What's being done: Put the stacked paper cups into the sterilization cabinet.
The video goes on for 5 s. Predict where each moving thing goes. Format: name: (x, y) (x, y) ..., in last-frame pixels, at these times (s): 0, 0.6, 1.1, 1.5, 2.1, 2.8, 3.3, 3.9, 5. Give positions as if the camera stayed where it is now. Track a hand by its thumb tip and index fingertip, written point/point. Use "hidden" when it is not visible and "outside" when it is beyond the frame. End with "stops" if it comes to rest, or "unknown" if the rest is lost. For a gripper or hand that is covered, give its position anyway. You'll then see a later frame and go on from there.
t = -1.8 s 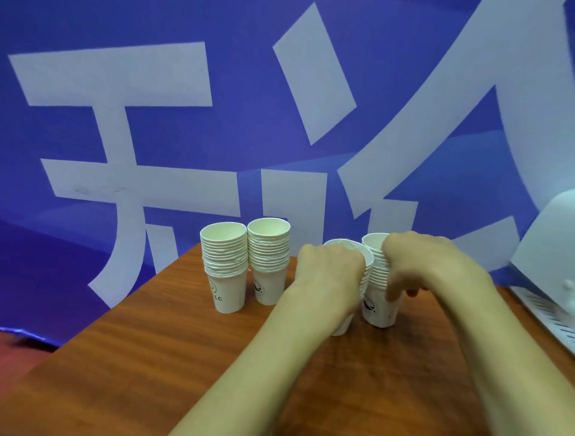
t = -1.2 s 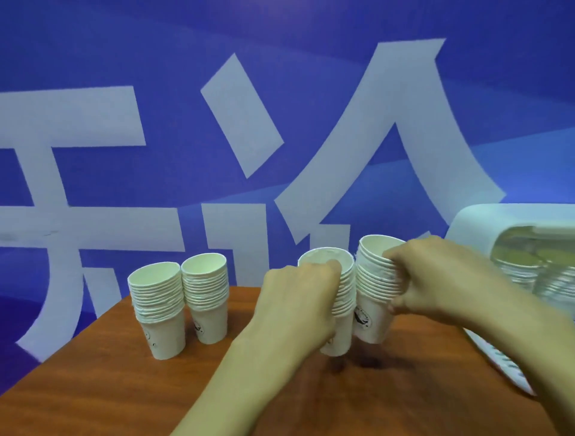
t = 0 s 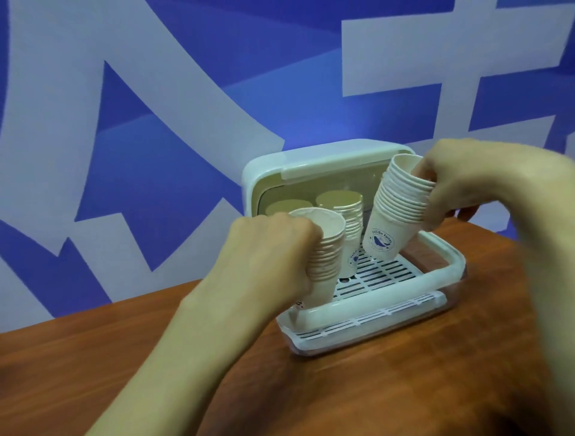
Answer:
stack of white paper cups: (321, 256) (316, 261) (319, 261) (318, 261) (311, 261) (308, 273) stops
stack of white paper cups: (398, 208) (393, 224) (384, 226) stops
left hand: (300, 268)/(296, 249) (314, 275)/(293, 254) (325, 271)/(295, 254) (330, 272)/(303, 241) (304, 257)/(286, 256) (294, 234)/(284, 217) outside outside outside
right hand: (431, 229)/(418, 213) (401, 232)/(397, 210) (395, 224)/(394, 210) (386, 221)/(391, 203) (368, 226)/(382, 205) (318, 196)/(345, 184) outside outside unknown

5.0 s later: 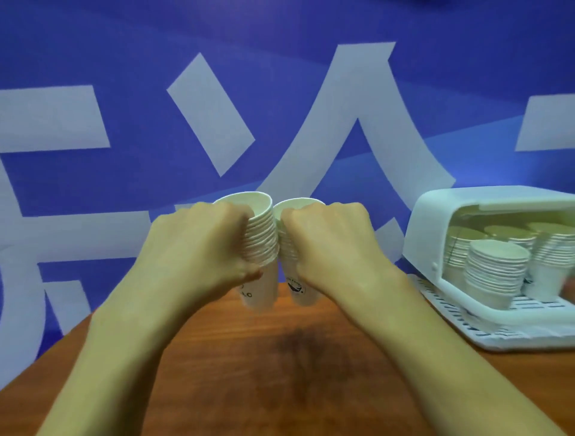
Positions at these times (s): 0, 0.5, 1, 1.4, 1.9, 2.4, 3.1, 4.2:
stack of white paper cups with HELLO print: (255, 250) (551, 225) outside outside (569, 279) (564, 278) (544, 272) (554, 277)
left hand: (249, 268)/(232, 238) (530, 241)/(523, 209) outside outside (549, 265)/(568, 250) (552, 258)/outside (519, 153)/(519, 168) outside/(568, 255)

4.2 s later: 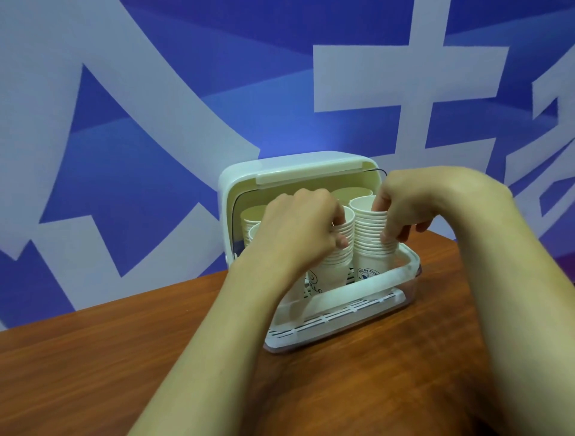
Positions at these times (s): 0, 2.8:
stack of white paper cups with HELLO print: (334, 252) (324, 220)
stack of white paper cups: (374, 239) (369, 212)
clear cabinet lid with white handle: (308, 173) (321, 221)
left hand: (351, 234)/(340, 225) (342, 274)/(315, 272)
right hand: (383, 240)/(376, 233) (371, 275)/(373, 261)

